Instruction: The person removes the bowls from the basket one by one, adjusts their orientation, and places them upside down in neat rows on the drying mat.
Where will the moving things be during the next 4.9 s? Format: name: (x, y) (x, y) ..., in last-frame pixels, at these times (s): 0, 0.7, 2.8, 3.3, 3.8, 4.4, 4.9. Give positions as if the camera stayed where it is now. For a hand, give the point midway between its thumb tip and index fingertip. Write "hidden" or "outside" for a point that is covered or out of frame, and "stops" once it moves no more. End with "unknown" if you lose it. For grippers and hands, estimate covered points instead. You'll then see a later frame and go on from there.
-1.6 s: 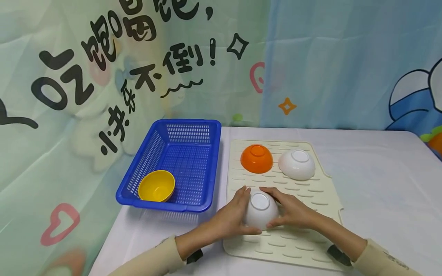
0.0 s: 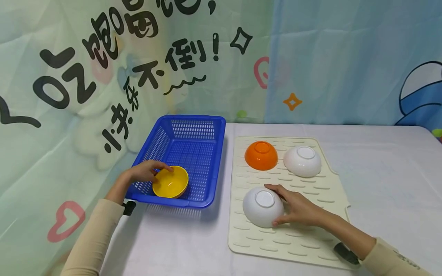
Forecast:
yellow bowl: (171, 182) (176, 181) (262, 202) (266, 197) (286, 170) (268, 186) (268, 215)
left hand: (183, 175) (187, 175) (258, 183) (261, 175) (254, 148) (267, 174) (275, 200)

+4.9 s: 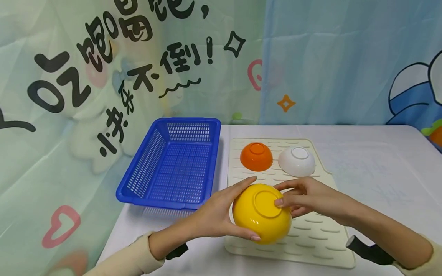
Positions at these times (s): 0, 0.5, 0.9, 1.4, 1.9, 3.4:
right hand: (285, 189) (286, 192) (283, 188) (282, 203) (287, 202) unknown

